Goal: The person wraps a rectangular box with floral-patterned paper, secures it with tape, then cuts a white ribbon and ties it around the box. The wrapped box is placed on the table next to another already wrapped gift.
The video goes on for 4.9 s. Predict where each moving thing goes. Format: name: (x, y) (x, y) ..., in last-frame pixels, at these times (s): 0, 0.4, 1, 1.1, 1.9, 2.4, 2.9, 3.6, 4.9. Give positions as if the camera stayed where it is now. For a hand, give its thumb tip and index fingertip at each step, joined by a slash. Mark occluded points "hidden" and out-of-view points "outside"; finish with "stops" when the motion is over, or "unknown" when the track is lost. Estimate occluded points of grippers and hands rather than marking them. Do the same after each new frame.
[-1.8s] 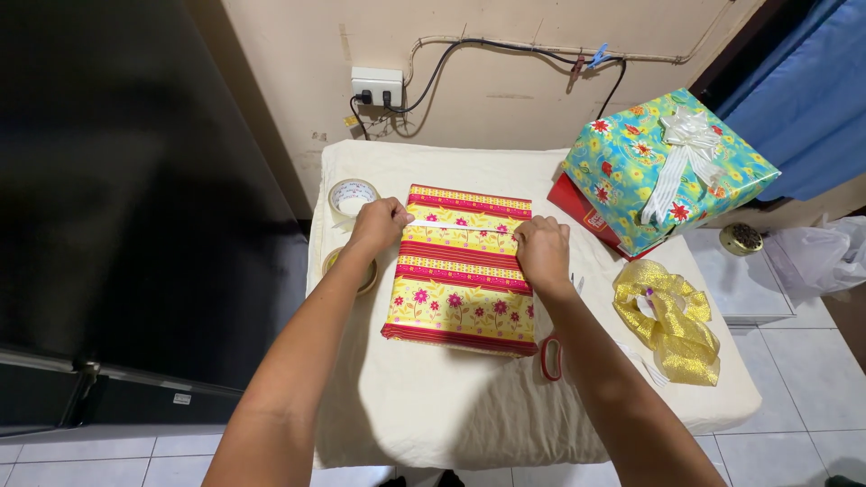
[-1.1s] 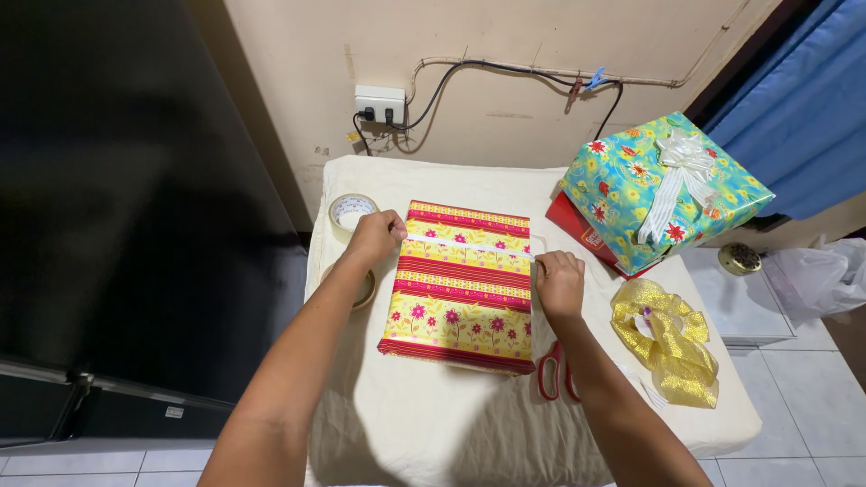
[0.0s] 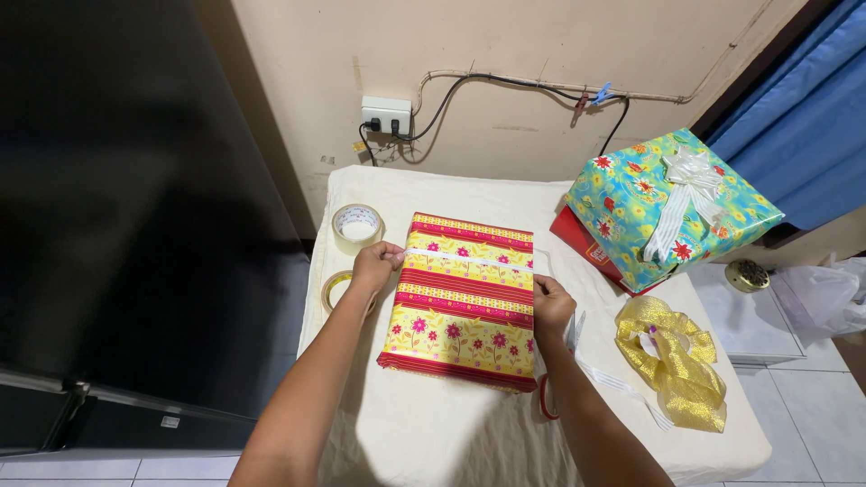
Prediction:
red and yellow floral wrapped box: (463, 299) (461, 299) (462, 300) (463, 299) (462, 269) (481, 270) (472, 271) (471, 268) (488, 284)
white ribbon strip: (468, 260) (467, 260) (468, 262) (469, 260) (459, 231) (473, 240) (468, 237) (485, 305) (453, 268)
left hand: (402, 256)/(403, 255) (402, 259)/(401, 260) (399, 258)/(396, 256) (401, 257)/(398, 257) (372, 228)/(402, 247) (384, 254)/(432, 264) (381, 260)/(425, 275) (358, 213)/(400, 218) (351, 283)/(351, 285)
right hand: (530, 280)/(530, 278) (523, 290)/(524, 285) (522, 294)/(520, 288) (521, 295)/(520, 290) (532, 242)/(529, 230) (509, 245)/(499, 225) (497, 245)/(485, 225) (499, 295)/(486, 283) (476, 262)/(457, 256)

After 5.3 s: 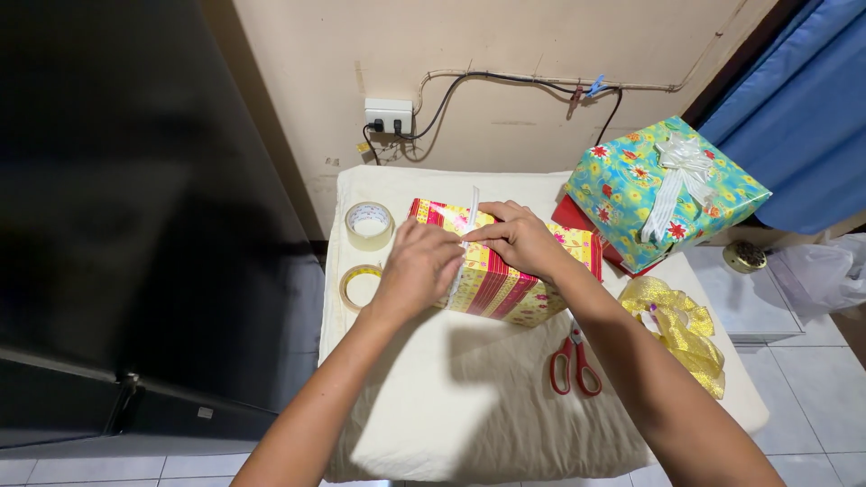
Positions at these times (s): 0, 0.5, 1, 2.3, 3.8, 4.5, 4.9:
red and yellow floral wrapped box: (501, 266) (500, 261) (499, 260) (500, 270) (488, 342) (483, 349) (483, 356)
white ribbon strip: (470, 230) (469, 224) (468, 224) (465, 246) (450, 357) (444, 400) (445, 406)
left hand: (457, 258)/(459, 248) (463, 266)/(464, 254) (463, 267)/(465, 254) (461, 283)/(461, 270) (416, 286)/(392, 276) (409, 347)/(394, 333) (387, 362)/(385, 350)
right hand: (484, 245)/(466, 238) (487, 212)/(484, 202) (475, 203)/(479, 205) (473, 247)/(472, 221) (457, 372)/(455, 352) (456, 419)/(447, 405) (454, 417)/(450, 402)

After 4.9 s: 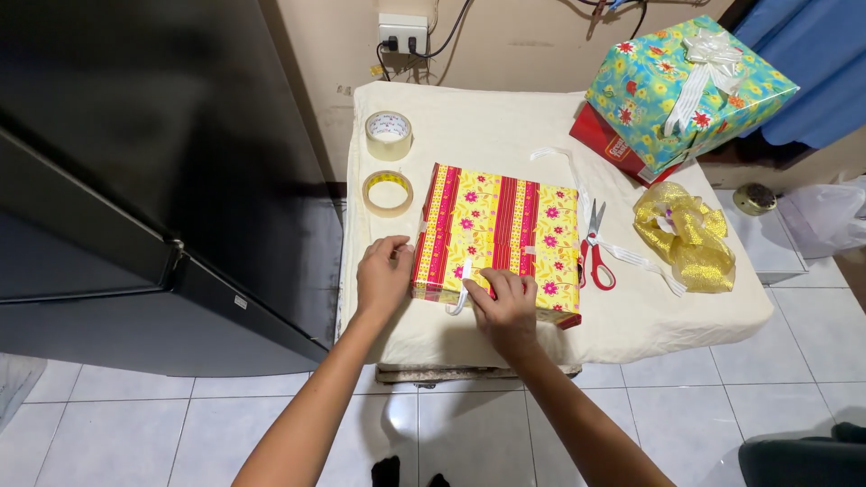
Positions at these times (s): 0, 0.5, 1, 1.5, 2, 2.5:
narrow yellow-core tape roll: (387, 192) (387, 192) (383, 194) (462, 233) (392, 196) (390, 201)
wide clear tape roll: (388, 134) (388, 134) (388, 134) (388, 134) (388, 134) (382, 114)
left hand: (407, 247)/(404, 240) (445, 308)/(443, 299) (379, 211)/(384, 204) (443, 264)/(460, 251) (396, 197)/(396, 195) (378, 137)/(385, 127)

